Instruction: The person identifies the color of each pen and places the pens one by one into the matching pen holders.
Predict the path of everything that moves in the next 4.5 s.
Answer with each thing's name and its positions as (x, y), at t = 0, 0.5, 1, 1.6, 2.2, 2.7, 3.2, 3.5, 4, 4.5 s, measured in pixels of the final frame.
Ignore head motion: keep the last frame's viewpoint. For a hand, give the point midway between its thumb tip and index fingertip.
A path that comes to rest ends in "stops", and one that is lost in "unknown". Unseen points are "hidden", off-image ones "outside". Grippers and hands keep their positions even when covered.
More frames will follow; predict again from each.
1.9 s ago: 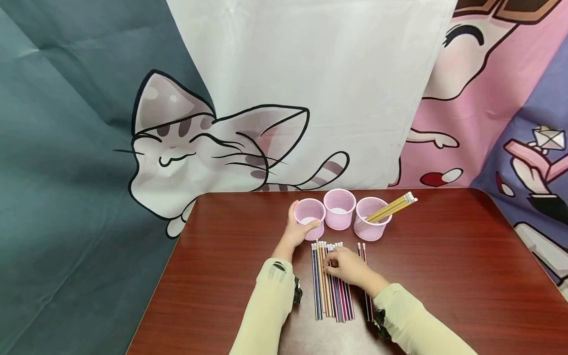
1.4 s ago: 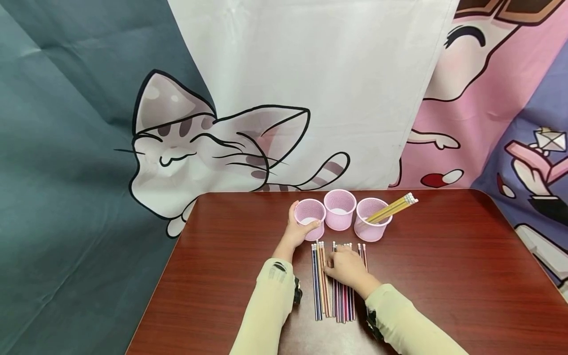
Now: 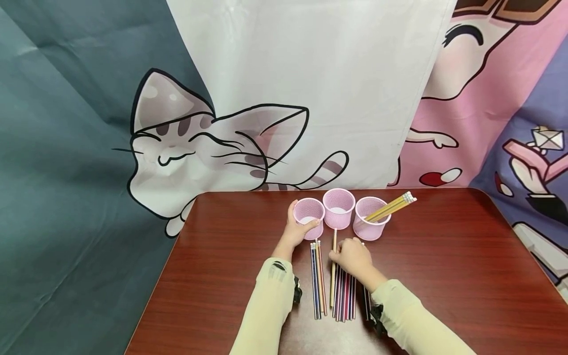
yellow pencil: (334, 268) (342, 252) (353, 227) (376, 203) (393, 197) (387, 210) (388, 210) (387, 212) hidden hidden
right hand: (337, 257) (345, 241) (353, 220) (382, 193) (404, 187) (396, 206) (396, 211) (397, 213) (390, 211) (320, 264)

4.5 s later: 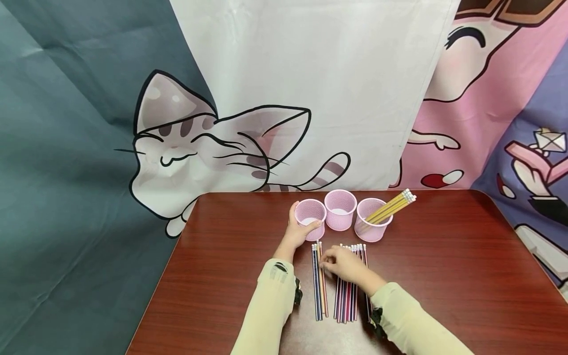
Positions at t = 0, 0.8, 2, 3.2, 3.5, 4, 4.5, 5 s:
yellow pencil: (322, 279) (324, 279) (333, 262) (374, 212) (390, 200) (393, 206) (388, 211) (388, 213)
right hand: (322, 265) (325, 273) (333, 257) (379, 202) (397, 188) (404, 198) (397, 210) (398, 215)

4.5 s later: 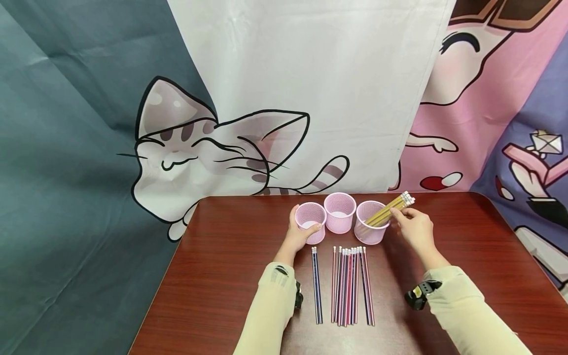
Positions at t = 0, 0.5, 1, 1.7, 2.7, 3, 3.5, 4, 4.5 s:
red striped pencil: (369, 286) (369, 286) (369, 286) (370, 286) (373, 272) (374, 265) (370, 236) (368, 190) (353, 200)
right hand: (396, 212) (397, 217) (377, 257) (370, 268) (373, 253) (372, 244) (372, 218) (378, 181) (363, 196)

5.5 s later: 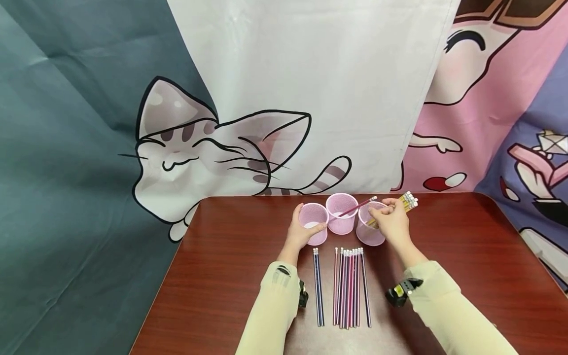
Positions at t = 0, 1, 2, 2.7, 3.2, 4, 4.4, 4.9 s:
red striped pencil: (358, 287) (356, 284) (353, 281) (356, 275) (358, 250) (367, 195) (362, 200) (354, 210)
right hand: (375, 209) (357, 268) (353, 267) (356, 258) (356, 234) (378, 182) (373, 191) (359, 206)

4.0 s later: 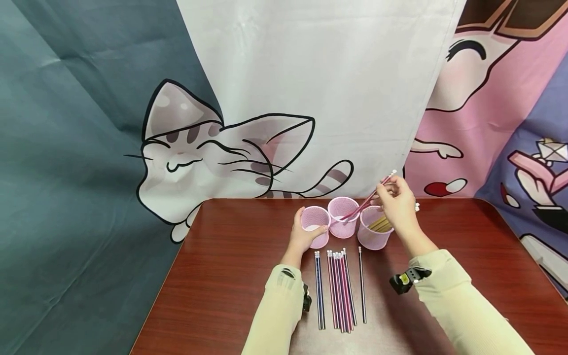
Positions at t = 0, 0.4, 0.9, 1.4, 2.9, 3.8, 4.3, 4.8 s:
red striped pencil: (369, 198) (364, 203) (356, 213) stops
red striped pencil: (348, 290) (348, 290) (348, 290) (348, 290) (349, 289) (347, 289) (348, 282) (351, 262)
right hand: (380, 186) (375, 195) (361, 210) (362, 211) (348, 273) (347, 275) (348, 267) (353, 246)

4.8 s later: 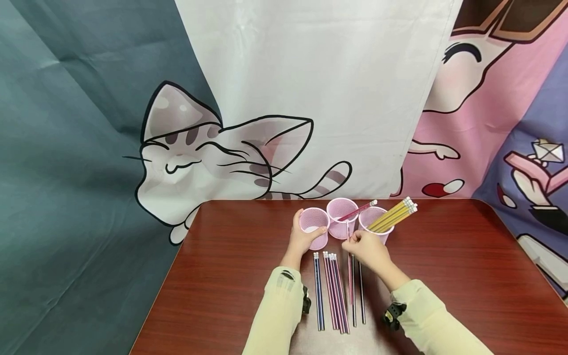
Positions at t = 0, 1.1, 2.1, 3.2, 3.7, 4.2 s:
red striped pencil: (350, 262) (366, 203) (356, 213) stops
right hand: (351, 247) (374, 199) (368, 212) (341, 276) stops

